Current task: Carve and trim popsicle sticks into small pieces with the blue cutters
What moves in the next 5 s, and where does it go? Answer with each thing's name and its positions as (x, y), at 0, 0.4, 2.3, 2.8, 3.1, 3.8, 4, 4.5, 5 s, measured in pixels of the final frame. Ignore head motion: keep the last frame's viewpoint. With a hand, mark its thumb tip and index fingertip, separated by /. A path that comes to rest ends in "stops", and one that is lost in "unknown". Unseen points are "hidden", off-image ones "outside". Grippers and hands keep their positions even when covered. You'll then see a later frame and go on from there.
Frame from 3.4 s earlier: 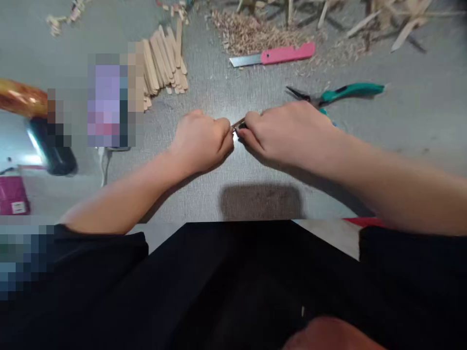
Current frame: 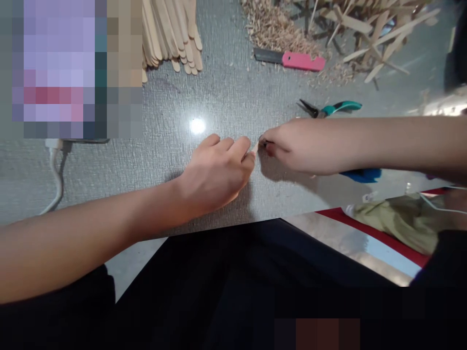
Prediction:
blue utility knife: hidden (309, 162) hidden (292, 167) (296, 164) (285, 180) (284, 181) (290, 183) (302, 181)
slotted popsicle stick: (252, 154) (253, 149) (254, 148) (254, 131) (238, 123) (251, 138) (250, 141) (254, 143) (256, 141)
left hand: (235, 159)/(243, 159) (233, 165)/(240, 161) (242, 162)/(244, 161) (245, 146)/(235, 159) (234, 138)/(222, 152) (264, 154)/(244, 158) (258, 155)/(244, 160) (265, 155)/(245, 160) (258, 152)/(244, 158)

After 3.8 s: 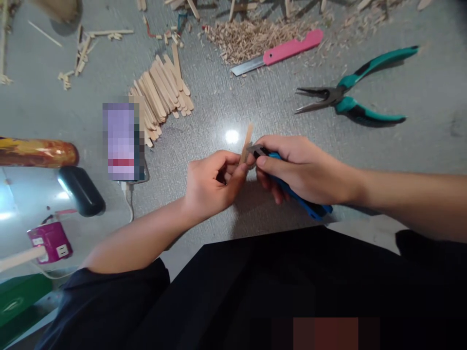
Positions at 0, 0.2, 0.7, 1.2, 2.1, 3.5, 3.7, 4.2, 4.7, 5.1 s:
blue utility knife: (293, 186) (295, 187) (302, 189) (309, 186) (295, 184) (294, 170) (291, 174) (291, 162) (294, 159) (296, 154)
slotted popsicle stick: (244, 151) (245, 153) (248, 155) (248, 153) (244, 156) (246, 154) (246, 153) (256, 163) (248, 154) (250, 158)
left hand: (258, 165)/(246, 169) (255, 166)/(246, 172) (258, 166)/(247, 171) (249, 164)/(244, 171) (259, 165)/(248, 174) (262, 166)/(246, 172) (260, 164)/(246, 170) (263, 178)/(253, 181) (255, 163)/(248, 172) (253, 165)/(248, 160)
right hand: (245, 158)/(250, 171) (246, 160)/(251, 171) (245, 165)/(255, 175) (244, 171)/(261, 175) (242, 172)/(260, 181) (247, 143)/(264, 157) (242, 151)/(262, 161) (249, 169)/(260, 154) (253, 132)/(270, 139) (247, 153)/(268, 144)

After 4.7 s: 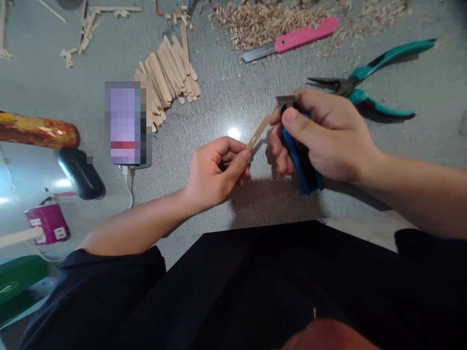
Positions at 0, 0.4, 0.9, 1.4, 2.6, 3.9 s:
blue utility knife: (300, 148) (303, 141) (303, 138) (302, 112) (303, 105) (303, 105)
slotted popsicle stick: (253, 141) (255, 145) (257, 145) (247, 139) (207, 114) (238, 146)
left hand: (260, 149)/(251, 161) (258, 151)/(252, 149) (259, 150)/(247, 156) (251, 147)/(238, 152) (214, 119)/(214, 145) (248, 148)/(225, 182)
right hand: (261, 117)/(277, 126) (254, 138)/(275, 130) (266, 125)/(277, 120) (275, 109)/(284, 81) (215, 100)/(235, 97) (244, 152)/(241, 159)

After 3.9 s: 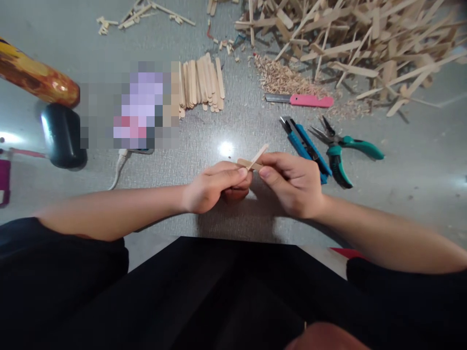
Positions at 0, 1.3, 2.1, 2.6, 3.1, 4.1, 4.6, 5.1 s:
blue utility knife: (306, 149) (306, 149) (306, 149) (306, 149) (303, 145) (274, 179) (270, 182) (272, 184)
slotted popsicle stick: (252, 162) (249, 150) (249, 155) (236, 136) (239, 137) (253, 151) stops
plain popsicle stick: (257, 167) (285, 202) (259, 168) (266, 166) (258, 167) stops
left hand: (262, 167)/(228, 189) (247, 154)/(234, 175) (250, 162)/(239, 180) (240, 146)/(239, 166) (251, 147)/(246, 159) (253, 162)/(249, 177) (256, 167)/(245, 182) (252, 166)/(245, 182)
right hand: (255, 169)/(246, 174) (245, 200)/(244, 189) (242, 169)/(244, 174) (257, 162)/(256, 169) (281, 142)/(289, 131) (265, 177)/(259, 154) (261, 178)/(251, 155) (262, 177)/(250, 158)

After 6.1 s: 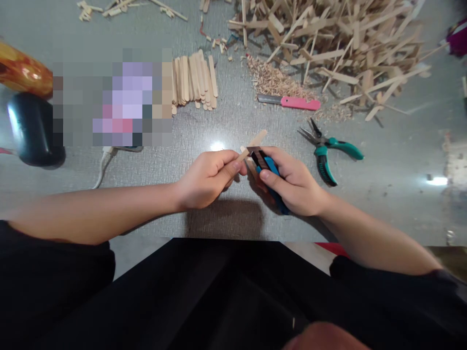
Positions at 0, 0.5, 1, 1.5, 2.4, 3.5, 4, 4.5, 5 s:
blue utility knife: (270, 179) (282, 167) (270, 179) (292, 153) (289, 156) (310, 160) (297, 165) (292, 168) (282, 162)
slotted popsicle stick: (248, 150) (249, 150) (251, 151) (237, 139) (226, 133) stops
left hand: (253, 163)/(242, 177) (248, 162)/(243, 176) (249, 165)/(242, 179) (231, 150)/(230, 149) (244, 191)/(249, 180) (240, 215)/(230, 200) (239, 166)/(251, 131) (235, 157)/(247, 122) (244, 180)/(246, 159)
right hand: (258, 173)/(245, 159) (269, 157)/(263, 142) (256, 171)/(246, 166) (276, 142)/(273, 135) (272, 134)/(274, 133) (310, 135)/(288, 153) (297, 132)/(273, 150) (286, 133)/(264, 151) (265, 156)/(271, 113)

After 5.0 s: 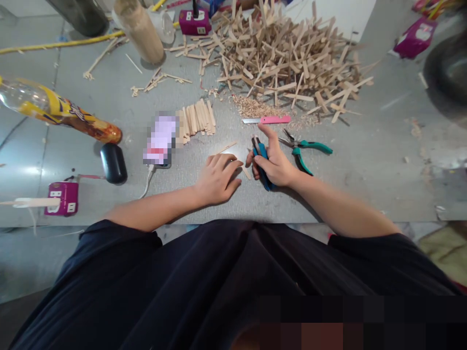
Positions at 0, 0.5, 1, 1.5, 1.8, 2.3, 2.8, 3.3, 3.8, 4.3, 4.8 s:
blue utility knife: (262, 163) (294, 159) (279, 174) (273, 170) (271, 171) (269, 171) (268, 172) (268, 172) (267, 173) stops
left hand: (241, 180)/(241, 165) (244, 195)/(250, 168) (242, 194)/(253, 169) (242, 194)/(250, 170) (243, 194)/(249, 170) (243, 194)/(249, 170) (243, 193)/(249, 171) (244, 197)/(249, 177) stops
right hand: (251, 161)/(252, 132) (260, 154)/(265, 150) (253, 171)/(253, 162) (249, 168)/(248, 158) (248, 169)/(246, 158) (248, 168)/(243, 158) (248, 169)/(243, 161) (247, 167)/(242, 162) stops

